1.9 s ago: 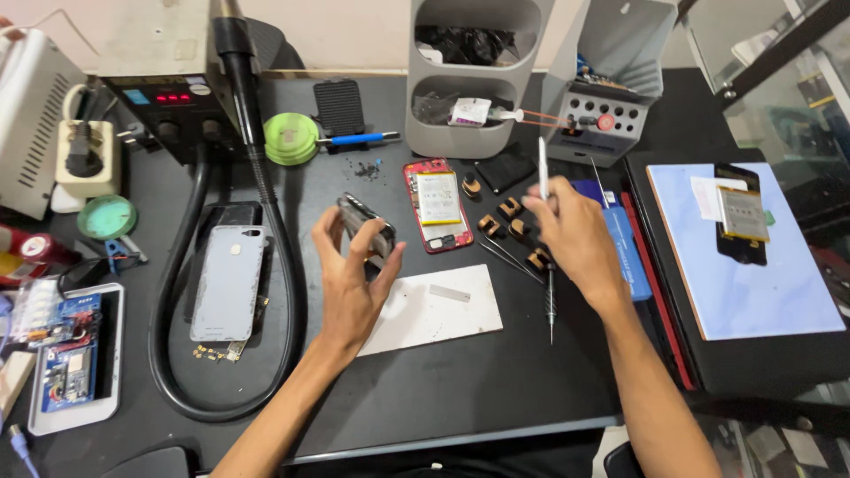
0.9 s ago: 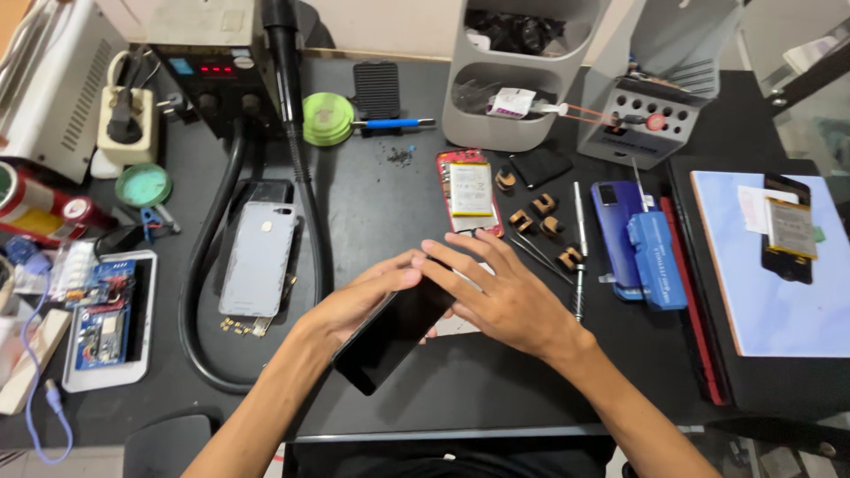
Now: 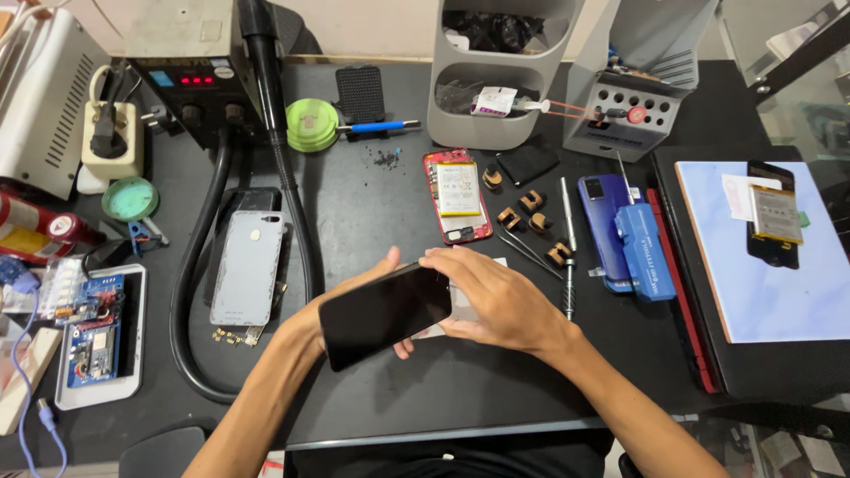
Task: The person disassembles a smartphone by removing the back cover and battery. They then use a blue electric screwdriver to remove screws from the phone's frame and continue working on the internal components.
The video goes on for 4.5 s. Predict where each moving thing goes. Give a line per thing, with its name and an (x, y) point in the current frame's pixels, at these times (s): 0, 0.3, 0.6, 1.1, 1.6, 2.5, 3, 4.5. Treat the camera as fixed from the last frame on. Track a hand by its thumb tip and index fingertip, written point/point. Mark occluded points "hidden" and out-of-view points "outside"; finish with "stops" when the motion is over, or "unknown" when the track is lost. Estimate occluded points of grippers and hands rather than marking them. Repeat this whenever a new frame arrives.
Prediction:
phone display panel: (385, 313) (407, 258) (406, 259) (403, 259) (399, 258) (493, 190) (447, 251) (422, 321)
phone frame with orange flex cable: hidden hidden (390, 265) (387, 266) (382, 263) (365, 258) (380, 280) (371, 279)
left hand: (391, 254)/(428, 308) (397, 293)/(407, 248) (414, 302)/(406, 219) (409, 302)/(400, 223) (389, 290)/(385, 219) (379, 259)/(344, 216) (409, 285)/(363, 233) (425, 306)/(432, 304)
right hand: (441, 327)/(426, 261) (438, 321)/(435, 251) (436, 327)/(434, 259) (433, 328)/(432, 272) (433, 334)/(434, 284) (526, 248)/(488, 202) (476, 293)/(455, 231) (473, 269)/(466, 272)

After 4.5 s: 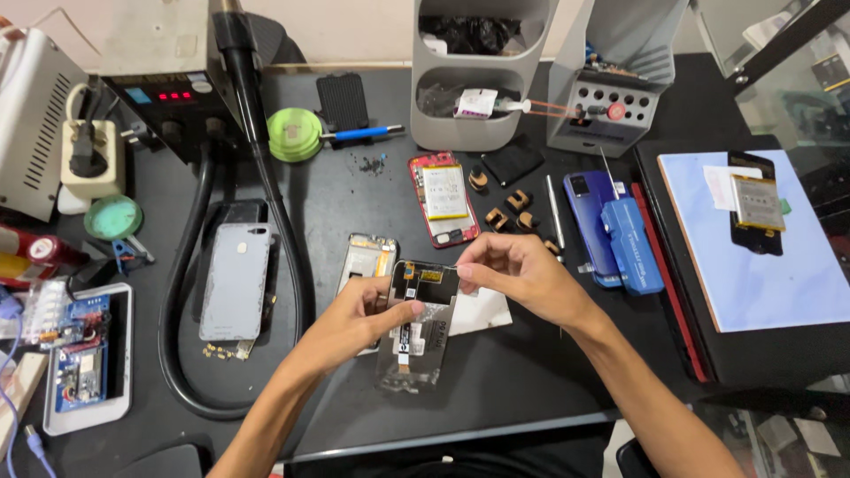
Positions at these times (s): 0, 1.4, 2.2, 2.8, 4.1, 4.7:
phone display panel: (416, 325) (419, 309) (414, 286) (438, 316) (464, 376) (403, 313)
left hand: (418, 310)/(425, 308) (406, 288)/(420, 278) (403, 266)/(413, 259) (423, 302)/(426, 293) (448, 360)/(461, 352) (421, 344)/(389, 294)
right hand: (464, 271)/(458, 274) (473, 253)/(500, 262) (448, 294)/(442, 289) (457, 287)/(458, 304) (471, 318)/(462, 321) (464, 346)/(465, 315)

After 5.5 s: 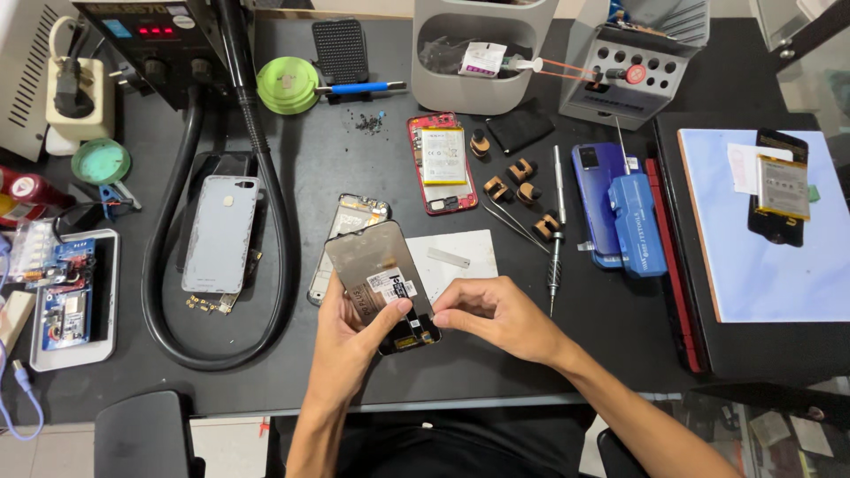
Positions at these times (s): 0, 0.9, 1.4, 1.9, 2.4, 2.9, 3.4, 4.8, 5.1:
phone display panel: (382, 287) (403, 280) (410, 274) (400, 278) (374, 273) (391, 274) (403, 283) (398, 283) (405, 299)
left hand: (406, 303)/(385, 255) (422, 290)/(402, 251) (431, 286)/(403, 237) (419, 291)/(395, 239) (392, 282)/(365, 231) (408, 285)/(388, 239) (420, 293)/(399, 248) (413, 285)/(391, 249) (408, 281)/(410, 260)
right hand: (441, 320)/(435, 321) (451, 317)/(461, 310) (453, 316)/(470, 301) (479, 286)/(484, 293) (483, 241)/(478, 221) (447, 294)/(435, 289) (446, 295)/(439, 297) (469, 252)/(475, 281) (457, 259)/(467, 290)

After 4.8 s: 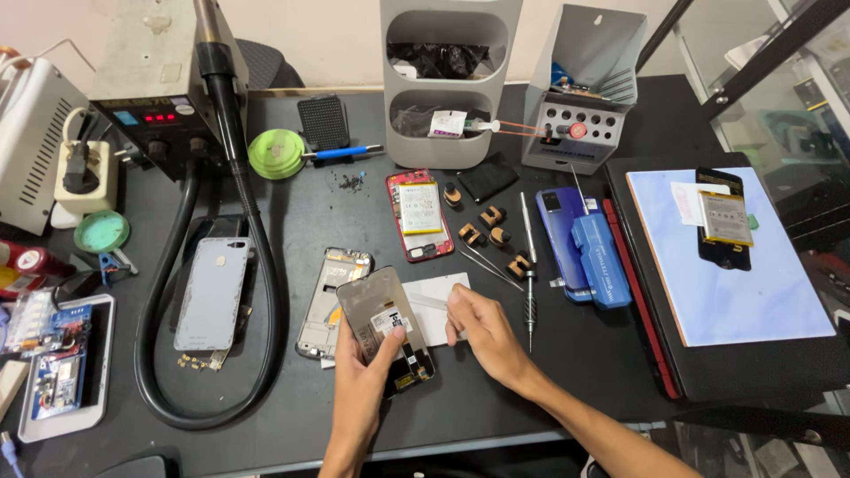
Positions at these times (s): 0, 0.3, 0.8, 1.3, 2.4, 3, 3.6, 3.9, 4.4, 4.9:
phone display panel: (386, 331) (394, 345) (397, 357) (407, 360) (399, 366) (411, 368) (413, 361) (411, 364) (413, 360) (407, 368)
left hand: (401, 331)/(378, 297) (396, 327)/(397, 306) (402, 335)/(406, 311) (417, 343)/(415, 314) (410, 334)/(406, 315) (424, 335)/(421, 318) (422, 328)/(420, 311) (419, 329)/(418, 314) (419, 325)/(422, 309) (428, 351)/(425, 332)
right hand: (453, 295)/(462, 323) (442, 303)/(454, 333) (440, 322)/(428, 319) (445, 315)/(437, 318) (430, 321)/(417, 315) (441, 307)/(417, 310) (442, 313)/(427, 306) (439, 314)/(427, 307) (440, 315)/(429, 309) (471, 294)/(469, 292)

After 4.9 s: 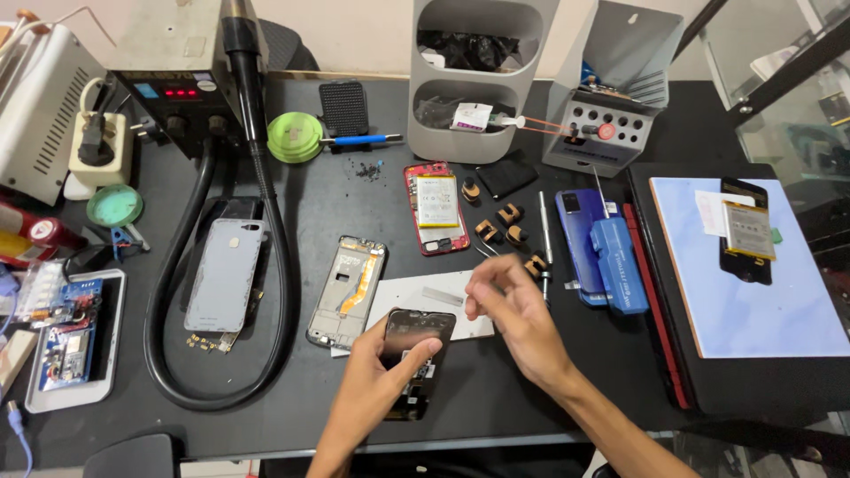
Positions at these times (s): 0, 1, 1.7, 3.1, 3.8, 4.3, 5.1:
phone display panel: (413, 361) (420, 397) (384, 309) (422, 336) (399, 303) (398, 315) (420, 322)
left hand: (436, 345)/(432, 325) (438, 394)/(430, 356) (373, 300)/(380, 267) (388, 373)/(395, 341) (365, 270)/(372, 281) (350, 257)/(374, 280) (401, 323)/(409, 303)
right hand: (482, 291)/(480, 288) (441, 349)/(441, 344) (429, 371)/(438, 359) (469, 296)/(461, 294) (437, 359)/(438, 343) (437, 366)/(437, 350) (479, 276)/(463, 251)

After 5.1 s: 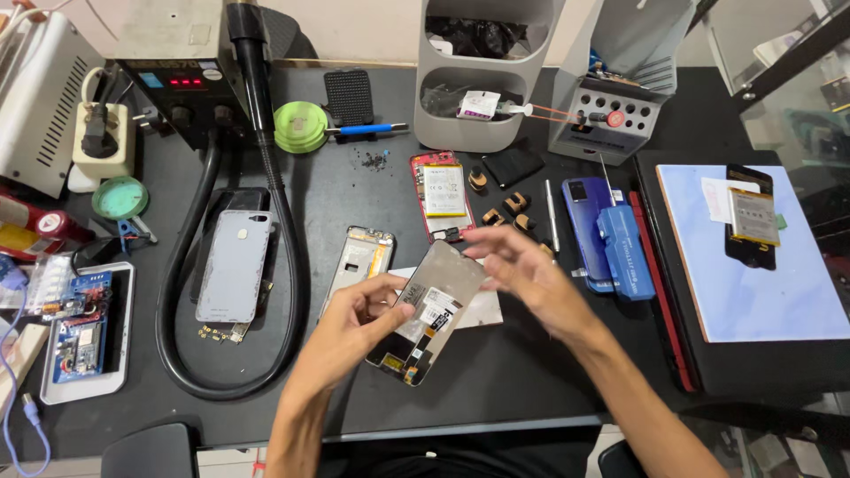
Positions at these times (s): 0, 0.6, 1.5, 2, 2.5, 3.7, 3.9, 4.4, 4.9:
phone display panel: (428, 312) (450, 278) (397, 346) (397, 351) (395, 348) (388, 341) (388, 339) (384, 330) (386, 329)
blue electric screwdriver: (626, 252) (617, 246) (495, 346) (485, 351) (478, 353) (470, 366) stops
left hand: (409, 313)/(416, 293) (451, 263)/(483, 233) (408, 319)/(429, 272) (411, 317)/(438, 282) (423, 320)/(435, 284) (428, 330)/(429, 281) (430, 333)/(426, 277) (433, 339)/(424, 275) (431, 331)/(423, 269)
right hand: (487, 266)/(470, 241) (593, 245)/(633, 213) (483, 361)/(485, 320) (472, 368)/(478, 326) (464, 370)/(470, 328) (459, 386)/(461, 336) stops

